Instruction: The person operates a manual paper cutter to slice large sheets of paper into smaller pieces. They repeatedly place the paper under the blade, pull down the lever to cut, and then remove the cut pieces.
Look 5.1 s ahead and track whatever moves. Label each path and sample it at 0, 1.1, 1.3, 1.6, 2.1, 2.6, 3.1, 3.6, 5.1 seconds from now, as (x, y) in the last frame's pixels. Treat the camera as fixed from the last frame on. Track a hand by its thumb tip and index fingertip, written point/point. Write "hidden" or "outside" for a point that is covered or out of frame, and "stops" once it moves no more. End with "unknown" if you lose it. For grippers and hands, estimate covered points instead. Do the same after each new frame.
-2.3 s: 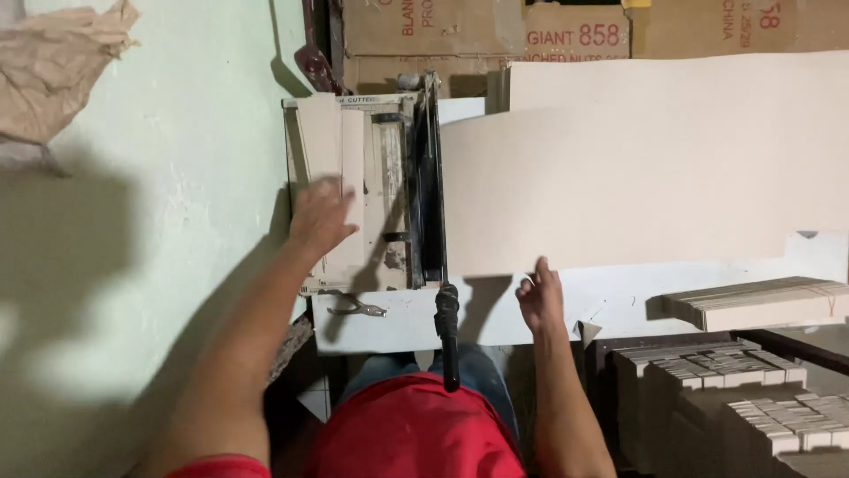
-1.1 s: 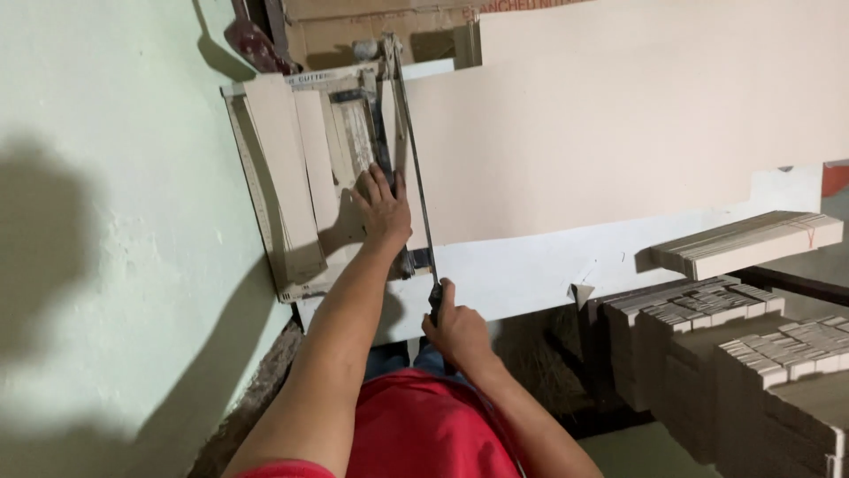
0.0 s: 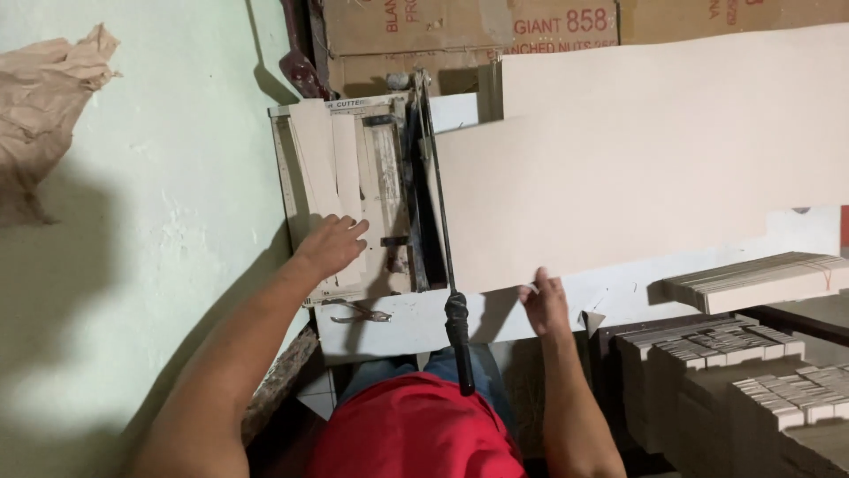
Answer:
paper cutter blade lever with black handle: (448, 259) (438, 237) (438, 235) (443, 253) (445, 261) (445, 261) (445, 261) (437, 231) (444, 260)
large beige paper sheet: (601, 190) (585, 184) (585, 184) (585, 184) (585, 184) (575, 205) (570, 186) (570, 186) (556, 190)
narrow beige paper strip: hidden (421, 179) (421, 179) (421, 179) (347, 188) hidden hidden hidden hidden
left hand: (355, 254)/(353, 248) (424, 253)/(419, 195) (424, 252)/(419, 195) (424, 251)/(428, 197) (374, 245)/(365, 242) (338, 223)/(304, 182) (427, 248)/(414, 199) (424, 250)/(417, 195) (414, 247)/(410, 206)
right hand: (540, 267)/(542, 280) (444, 325)/(455, 293) (444, 329)/(456, 292) (428, 336)/(460, 293) (517, 267)/(523, 272) (524, 275)/(531, 283) (504, 256)/(496, 277) (449, 329)/(457, 290) (503, 262)/(499, 265)

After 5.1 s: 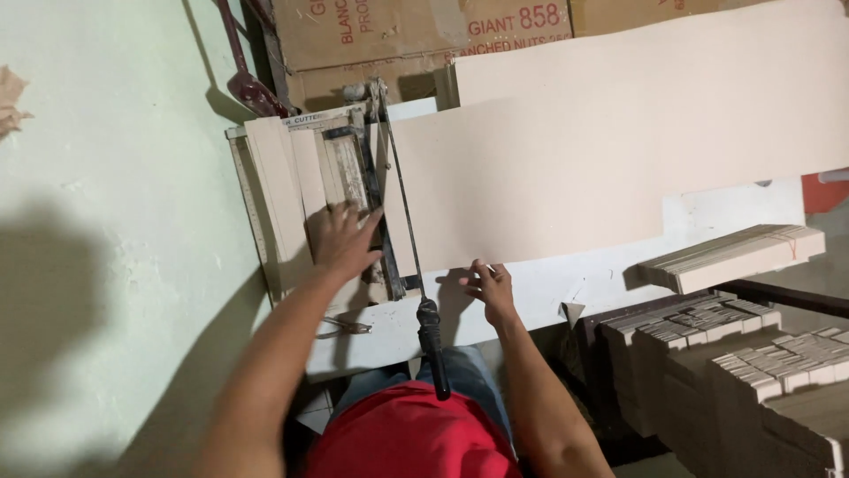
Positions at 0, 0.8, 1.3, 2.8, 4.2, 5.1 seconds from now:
paper cutter blade lever with black handle: (417, 263) (411, 239) (419, 266) stops
large beige paper sheet: (521, 183) (533, 183) (533, 183) (707, 152) (603, 159) (522, 196)
narrow beige paper strip: hidden (394, 200) (332, 203) hidden hidden hidden
left hand: (385, 253)/(378, 213) (405, 261)/(392, 201) (383, 280)/(380, 285) (351, 379)/(345, 369) (359, 408)/(350, 397) (356, 381)/(351, 368)
right hand: (478, 259)/(475, 262) (432, 335)/(438, 293) (484, 316)/(494, 304) outside (581, 239)/(592, 243) (507, 260)/(511, 260)

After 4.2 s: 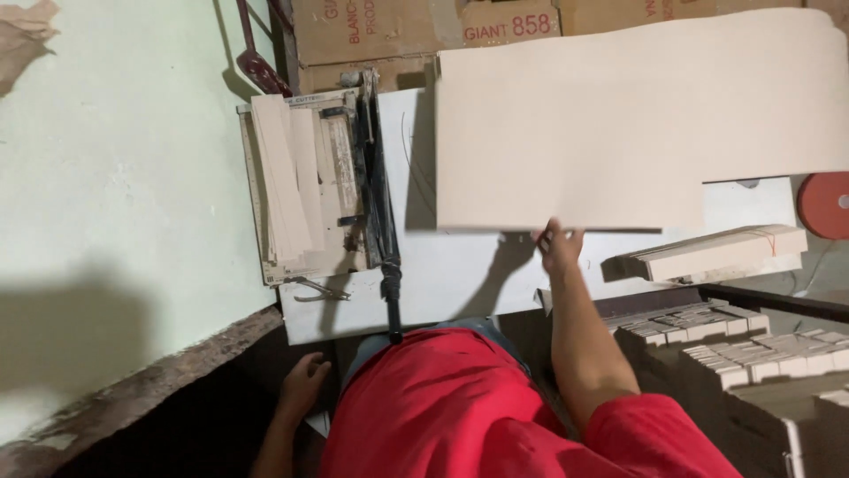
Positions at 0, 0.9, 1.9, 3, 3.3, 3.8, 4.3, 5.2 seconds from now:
paper cutter blade lever with black handle: (386, 232) (386, 232) (386, 232) (386, 232) (386, 232) (386, 232) (381, 214) (397, 231)
large beige paper sheet: (568, 139) (488, 168) (484, 151) (484, 151) (493, 159) (468, 151) (469, 144) (469, 144)
pile of beige paper strips: (283, 177) (283, 177) (283, 177) (283, 177) (267, 165) stops
narrow beige paper strip: hidden hidden hidden (299, 167) (262, 153) hidden hidden hidden
left hand: (328, 363)/(323, 355) (329, 339)/(328, 330) (376, 222)/(370, 171) (332, 237)/(326, 246) (309, 203)/(278, 171) (312, 193)/(292, 156) (377, 231)/(371, 178) (381, 243)/(375, 246)
right hand: (550, 218)/(562, 224) (476, 233)/(483, 235) (444, 251)/(447, 254) (453, 242)/(460, 251) (480, 232)/(485, 246) (438, 234)/(438, 237) (378, 260)/(394, 236) (434, 238)/(439, 245)

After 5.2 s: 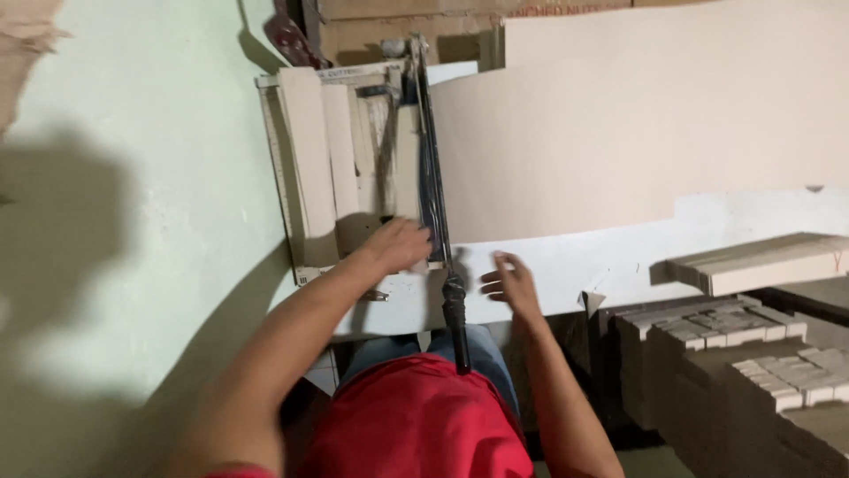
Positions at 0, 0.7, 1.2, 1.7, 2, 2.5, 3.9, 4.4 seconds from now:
large beige paper sheet: (554, 151) (533, 155) (539, 152) (539, 152) (535, 151) (544, 154) (528, 164) (528, 164)
narrow beige paper strip: hidden hidden hidden (423, 155) (405, 186) (308, 155) hidden hidden
left hand: (425, 246)/(418, 248) (428, 229)/(418, 178) (424, 234)/(414, 185) (428, 194)/(420, 178) (427, 263)/(419, 274) (354, 230)/(351, 221) (421, 238)/(417, 181) (427, 238)/(421, 197)
right hand: (495, 252)/(493, 254) (499, 236)/(497, 239) (434, 307)/(451, 277) (456, 271)/(463, 262) (440, 219)/(435, 209) (490, 233)/(493, 241) (435, 311)/(451, 277) (427, 314)/(459, 274)

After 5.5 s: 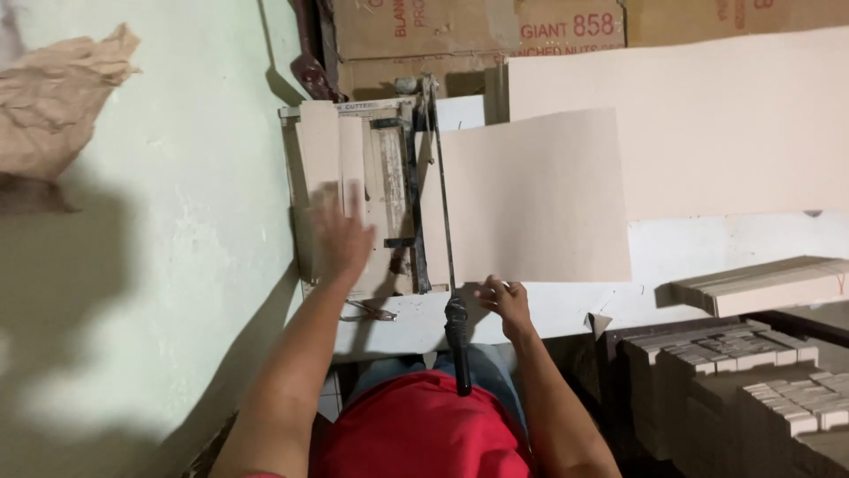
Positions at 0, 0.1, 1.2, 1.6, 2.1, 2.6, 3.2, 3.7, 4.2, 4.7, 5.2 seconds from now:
paper cutter blade lever with black handle: (450, 259) (450, 259) (444, 244) (446, 258) (446, 258) (446, 258) (441, 221) (448, 258) (448, 258) (448, 258) (444, 248)
large beige paper sheet: (523, 199) (522, 195) (523, 184) (523, 184) (527, 202) (508, 187) (512, 179) (512, 179) (518, 193) (494, 192) (499, 181)
narrow beige paper strip: hidden hidden (425, 187) (397, 198) (322, 174) hidden hidden hidden hidden hidden hidden
narrow beige paper strip: hidden hidden hidden hidden hidden hidden (428, 185) (423, 186) (320, 173) hidden hidden
left hand: (374, 228)/(353, 186) (394, 232)/(381, 188) (426, 252)/(422, 204) (417, 265)/(423, 263) (367, 250)/(370, 233) (432, 255)/(421, 202) (423, 250)/(423, 197) (436, 260)/(428, 264) (356, 234)/(339, 183) (384, 221)/(375, 181) (424, 245)/(413, 192)
right hand: (490, 275)/(487, 280) (489, 273)/(486, 277) (442, 327)/(462, 287) (492, 285)/(487, 286) (513, 272)/(515, 281) (479, 268)/(477, 273) (441, 314)/(456, 293) (481, 290)/(467, 291) (518, 262)/(516, 269) (482, 265)/(480, 271) (446, 295)/(458, 277)

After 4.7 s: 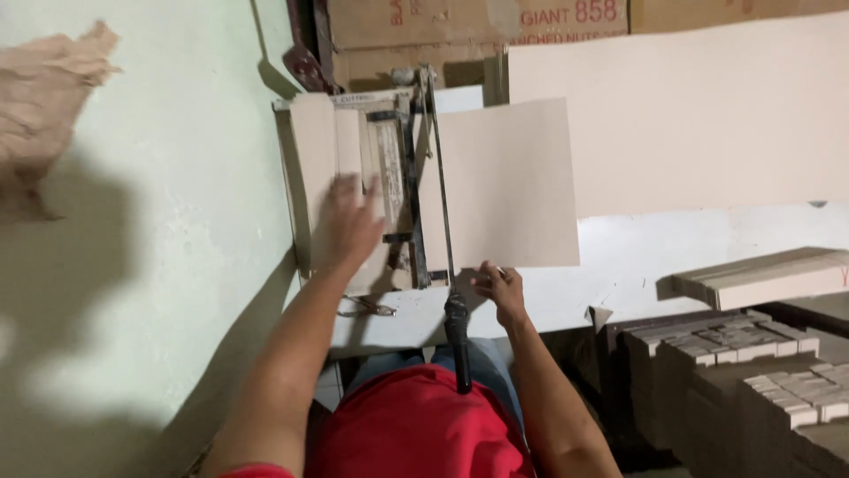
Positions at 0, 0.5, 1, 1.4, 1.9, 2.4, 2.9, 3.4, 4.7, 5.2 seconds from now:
paper cutter blade lever with black handle: (448, 256) (446, 244) (446, 235) (447, 252) (447, 252) (447, 252) (443, 233) (447, 254) stops
large beige paper sheet: (496, 186) (501, 175) (501, 175) (501, 175) (507, 191) (488, 179) (488, 179) (488, 179) (470, 183) (470, 182)
narrow beige paper strip: hidden hidden (427, 180) (409, 187) (316, 166) hidden hidden hidden hidden hidden
left hand: (385, 217)/(375, 176) (426, 240)/(414, 186) (426, 242)/(422, 187) (425, 254)/(421, 260) (362, 240)/(365, 224) (431, 244)/(422, 189) (427, 246)/(424, 190) (419, 219)/(428, 213) (324, 192)/(298, 166) (400, 211)/(388, 170)
right hand: (485, 259)/(482, 265) (449, 291)/(461, 272) (442, 318)/(459, 285) (485, 277)/(476, 279) (514, 259)/(516, 272) (474, 253)/(471, 270) (444, 322)/(459, 288) (465, 298)/(464, 285) (481, 255)/(476, 261) (480, 254)/(473, 262)

